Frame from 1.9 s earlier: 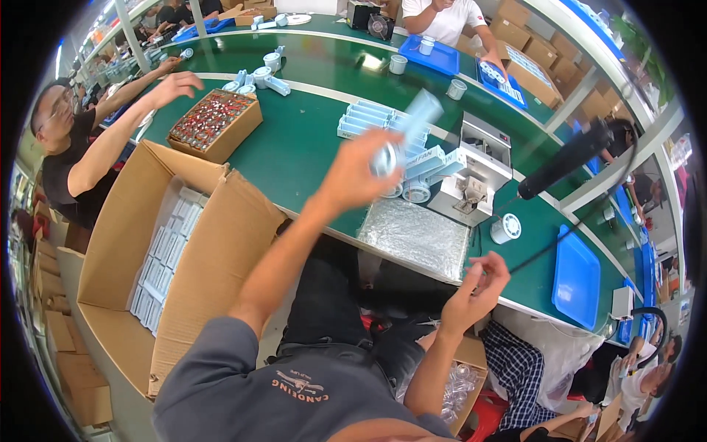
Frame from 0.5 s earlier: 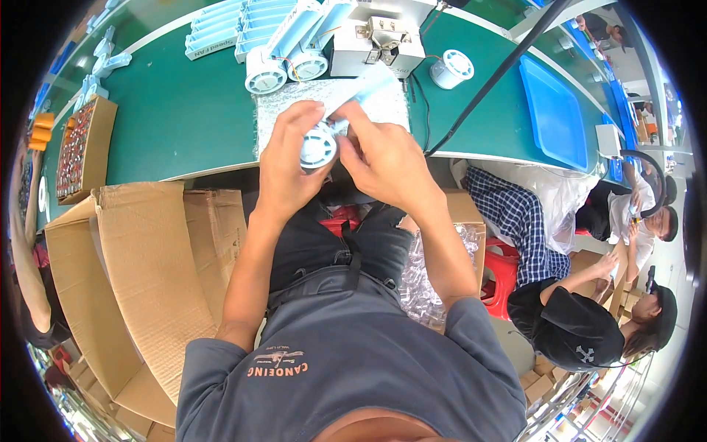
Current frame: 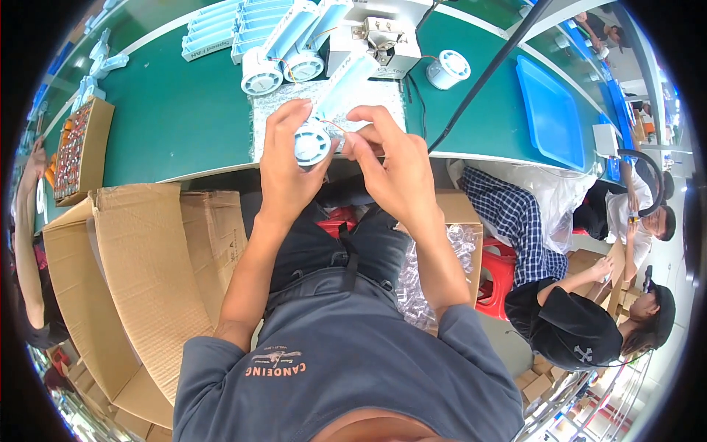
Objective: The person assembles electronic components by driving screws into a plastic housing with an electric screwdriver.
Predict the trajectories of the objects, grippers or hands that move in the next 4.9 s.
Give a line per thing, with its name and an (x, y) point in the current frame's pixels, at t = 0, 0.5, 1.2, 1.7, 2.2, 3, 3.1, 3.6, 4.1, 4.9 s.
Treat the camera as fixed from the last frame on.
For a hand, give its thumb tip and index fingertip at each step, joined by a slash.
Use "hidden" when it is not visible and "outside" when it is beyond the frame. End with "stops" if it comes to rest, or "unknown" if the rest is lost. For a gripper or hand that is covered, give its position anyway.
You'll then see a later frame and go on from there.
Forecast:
light blue plastic fan housing: (329, 114) (333, 114) (321, 115) (218, 85) outside (161, 0) stops
light blue plastic fan housing: (276, 53) (276, 53) (276, 53) (276, 53) (276, 53) (276, 53) (276, 53) (276, 53) (260, 87) (278, 89)
left hand: (330, 143)/(309, 105) (332, 150)/(317, 113) (332, 144)/(302, 109) (280, 115)/(222, 92) outside/(170, 0) (168, 4)/(155, 13) (128, 30)/(132, 35) (279, 82)/(261, 46) (299, 116)/(272, 83) (307, 104)/(287, 84)
right hand: (351, 139)/(356, 126) (336, 164)/(326, 140) (343, 150)/(343, 143) (389, 104)/(390, 108) (373, 110)/(377, 115) (372, 108)/(376, 114) (357, 104)/(364, 112) (483, 193)/(457, 188) (489, 114)/(488, 110) outside

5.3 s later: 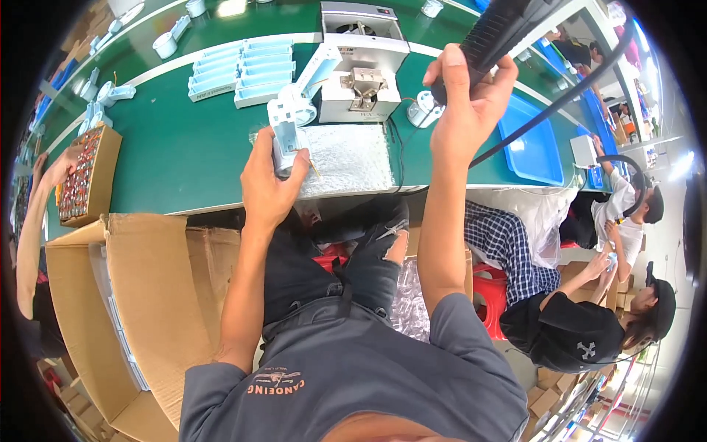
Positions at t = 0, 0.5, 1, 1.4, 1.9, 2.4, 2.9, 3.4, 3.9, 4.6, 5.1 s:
light blue plastic fan housing: (286, 133) (289, 132) (290, 131) (288, 132) (291, 130) (289, 129) (296, 133) (285, 124) hidden hidden (293, 160)
black electric screwdriver: (493, 39) (502, 53) (499, 61) (486, 67) (461, 60) (442, 65) hidden hidden hidden hidden hidden
left hand: (307, 149)/(283, 138) (306, 153)/(283, 136) (305, 154)/(282, 133) (304, 154)/(281, 134) (296, 155)/(281, 128) (293, 156)/(278, 129) (289, 139)/(276, 122) (289, 130)/(271, 117) (309, 135)/(285, 110) stops
right hand: (450, 51)/(474, 47) (482, 67)/(483, 58) (472, 82)/(465, 65) (409, 106)/(415, 116) (402, 114)/(397, 137) (388, 120)/(389, 148) (356, 107)/(366, 131) (359, 96)/(360, 116) (383, 95)/(385, 113) (391, 96)/(395, 124) (383, 97)/(384, 114)

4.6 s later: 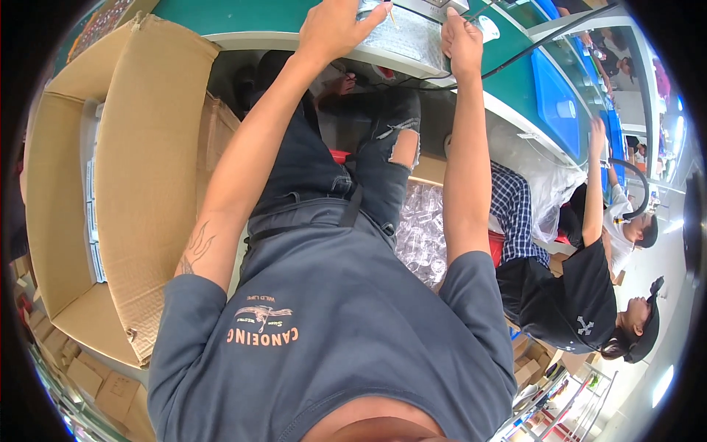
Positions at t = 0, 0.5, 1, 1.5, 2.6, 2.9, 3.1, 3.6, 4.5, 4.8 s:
light blue plastic fan housing: hidden (363, 7) (366, 4) (361, 5) outside outside outside (372, 5) outside outside
black electric screwdriver: hidden hidden hidden hidden outside outside outside (519, 8) (532, 1) (513, 11)
left hand: (386, 4)/outside (382, 1)/outside outside (382, 1)/outside (369, 10)/outside (383, 14)/outside (393, 10)/outside (388, 7)/outside (390, 17)/outside (384, 14)/outside
right hand: (453, 11)/(450, 35) (446, 10)/(442, 23) (448, 8)/(441, 25) (446, 8)/(440, 27) (454, 17)/(453, 44) (462, 19)/(455, 44) (468, 15)/(466, 38) (467, 19)/(466, 41) stops

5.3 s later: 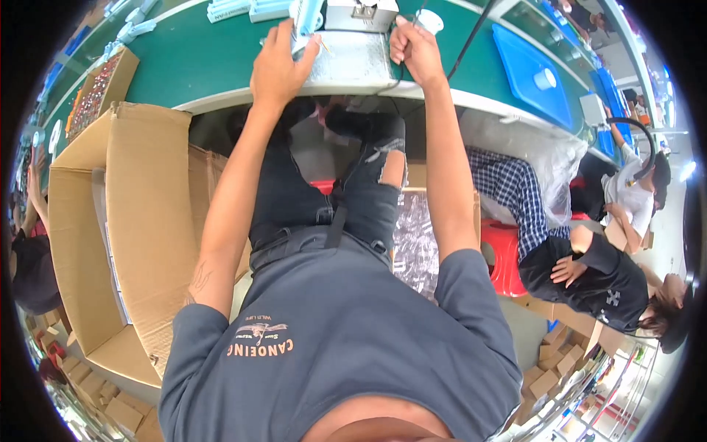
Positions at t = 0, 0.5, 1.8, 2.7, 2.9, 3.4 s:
light blue plastic fan housing: (306, 22) (300, 29) (310, 33) (308, 44) (312, 44) (327, 35)
left hand: (319, 38)/(293, 19) (318, 39)/(294, 20) (322, 52)/(297, 31) (320, 68)/(298, 41) (331, 69)/(312, 43) (338, 64)/(321, 37)
right hand: (398, 20)/(407, 41) (400, 22)/(408, 44) (404, 36)/(407, 56) (407, 40)/(418, 20) outside unknown

